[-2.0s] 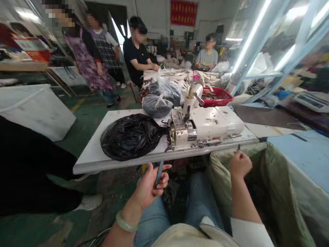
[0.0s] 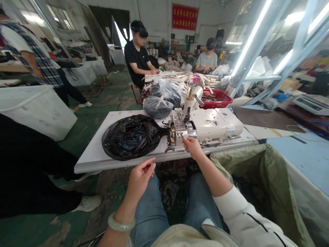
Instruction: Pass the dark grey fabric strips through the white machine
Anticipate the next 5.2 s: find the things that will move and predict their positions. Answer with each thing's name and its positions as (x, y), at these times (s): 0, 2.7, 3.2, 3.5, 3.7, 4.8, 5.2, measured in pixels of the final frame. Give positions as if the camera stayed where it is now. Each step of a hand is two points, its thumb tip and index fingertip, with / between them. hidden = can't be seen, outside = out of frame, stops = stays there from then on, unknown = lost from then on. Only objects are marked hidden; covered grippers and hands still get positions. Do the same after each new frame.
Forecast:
bunch of dark grey fabric strips: hidden hidden (118, 114) (102, 119) (101, 128) (126, 152) (137, 159)
left hand: (157, 165)/(156, 159) (135, 131)/(134, 129) (121, 117)/(122, 121) (103, 116)/(110, 123) (95, 120)/(105, 127) (123, 143)/(126, 150) (141, 152)/(139, 158)

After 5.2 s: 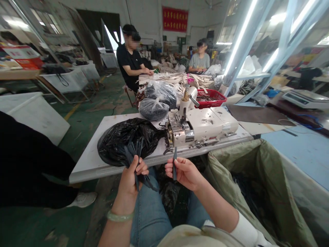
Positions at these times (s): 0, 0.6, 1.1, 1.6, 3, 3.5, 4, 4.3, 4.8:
bunch of dark grey fabric strips: (136, 163) (135, 163) (132, 161) (135, 162) (149, 163) (143, 166) (146, 164) (150, 160) (173, 153)
dark grey fabric strip: (175, 164) (180, 154) (183, 133) (188, 130) hidden hidden hidden hidden hidden
dark grey fabric strip: hidden hidden hidden hidden (180, 153) (183, 136) (191, 130) hidden hidden
left hand: (139, 156)/(138, 163) (136, 156)/(135, 163) (135, 157)/(134, 164) (140, 157)/(139, 163) (158, 161)/(151, 172) (151, 161)/(145, 170) (153, 159)/(153, 165) (158, 158)/(159, 160) (179, 152)/(178, 154)
right hand: (175, 161)/(171, 162) (181, 148)/(176, 151) (182, 132)/(183, 134) (189, 128)/(190, 131) (177, 148)/(175, 148) (181, 133)/(183, 136) (193, 132)/(193, 134) (239, 160)/(240, 165) (182, 142)/(181, 149)

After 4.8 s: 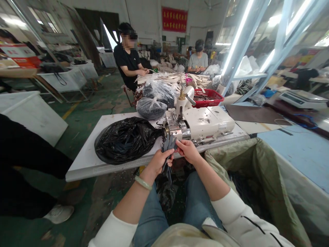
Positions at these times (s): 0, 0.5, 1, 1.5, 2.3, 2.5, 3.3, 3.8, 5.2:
bunch of dark grey fabric strips: (168, 151) (158, 145) (158, 141) (161, 141) (160, 143) (161, 143) (159, 145) (162, 146) (156, 144)
dark grey fabric strip: hidden (181, 134) (174, 143) (175, 138) (193, 130) hidden hidden hidden hidden
dark grey fabric strip: hidden hidden hidden hidden hidden hidden (171, 142) (177, 136) hidden
left hand: (174, 150)/(174, 152) (166, 142)/(167, 144) (167, 137)/(161, 142) (168, 139)/(167, 143) (164, 139)/(165, 143) (167, 141)/(166, 144) (167, 143)/(165, 147) (170, 146)/(169, 148) (163, 140)/(165, 146)
right hand: (177, 140)/(177, 147) (182, 134)/(180, 137) (176, 149)/(173, 139) (175, 138)/(176, 143) (195, 130)/(194, 134) (234, 149)/(237, 152) (176, 136)/(175, 137) (176, 139)/(175, 139) unknown

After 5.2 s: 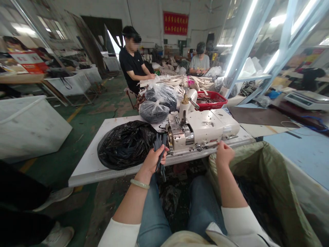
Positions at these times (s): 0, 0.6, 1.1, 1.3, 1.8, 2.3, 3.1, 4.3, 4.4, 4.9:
bunch of dark grey fabric strips: (160, 150) (169, 155) (165, 156) (160, 154) (163, 155) (155, 155) (156, 152) (154, 148) (155, 148) (160, 151)
dark grey fabric strip: hidden hidden (178, 151) (178, 155) (171, 149) (170, 150) (168, 152) (229, 141) hidden hidden
left hand: (166, 146)/(168, 151) (178, 157)/(176, 158) (174, 157)/(172, 159) (170, 152)/(166, 156) (170, 149)/(170, 156) (162, 149)/(163, 154) (164, 147)/(159, 154) (163, 144)/(161, 147) (164, 145)/(162, 147) (171, 156)/(168, 157)

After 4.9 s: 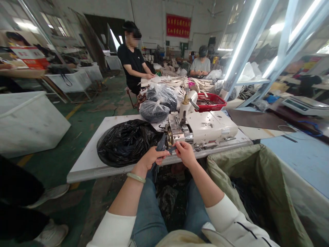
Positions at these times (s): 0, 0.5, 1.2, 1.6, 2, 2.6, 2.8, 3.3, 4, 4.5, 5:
bunch of dark grey fabric strips: (160, 150) (153, 150) (152, 148) (153, 148) (154, 148) (154, 148) (153, 149) (153, 152) (159, 150) (154, 156) (151, 150)
dark grey fabric strip: (172, 149) (170, 150) (172, 148) (170, 147) (169, 147) (174, 144) (182, 137) (187, 135) hidden hidden hidden
left hand: (171, 154)/(167, 155) (164, 148)/(159, 152) (163, 146)/(162, 145) (163, 145)/(162, 146) (165, 144)/(162, 147) (163, 143)/(162, 147) (159, 141)/(162, 145) (157, 144)/(158, 145) (167, 147)/(165, 146) (162, 152)/(162, 155) (161, 149)/(158, 151)
right hand: (175, 142)/(173, 148) (178, 149)/(178, 151) (173, 152)/(174, 147) (170, 150)/(169, 148) (173, 150)/(169, 152) (175, 143)/(175, 147) (182, 135)/(182, 140) (187, 132)/(188, 137) (199, 150)/(197, 151) (178, 145)/(176, 144) (180, 152)/(181, 152)

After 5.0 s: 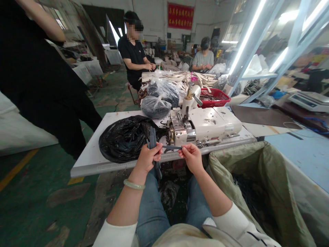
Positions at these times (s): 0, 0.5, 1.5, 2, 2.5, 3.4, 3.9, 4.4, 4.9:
bunch of dark grey fabric strips: (153, 146) (152, 145) (152, 144) (154, 149) (161, 148) (162, 150) (159, 150) (159, 151) (168, 154)
dark grey fabric strip: (172, 148) (173, 148) (186, 133) hidden hidden hidden hidden hidden hidden
dark grey fabric strip: hidden hidden hidden hidden hidden (175, 142) (185, 130) hidden hidden
left hand: (164, 145)/(160, 147) (163, 145)/(163, 144) (157, 138)/(159, 142) (159, 140)/(161, 142) (166, 146)/(169, 144) (171, 149)/(169, 151) (165, 146)/(168, 148) (165, 145)/(165, 147) (176, 149)/(176, 150)
right hand: (183, 148)/(183, 148) (182, 153)/(184, 149) (185, 132)/(187, 138) unknown

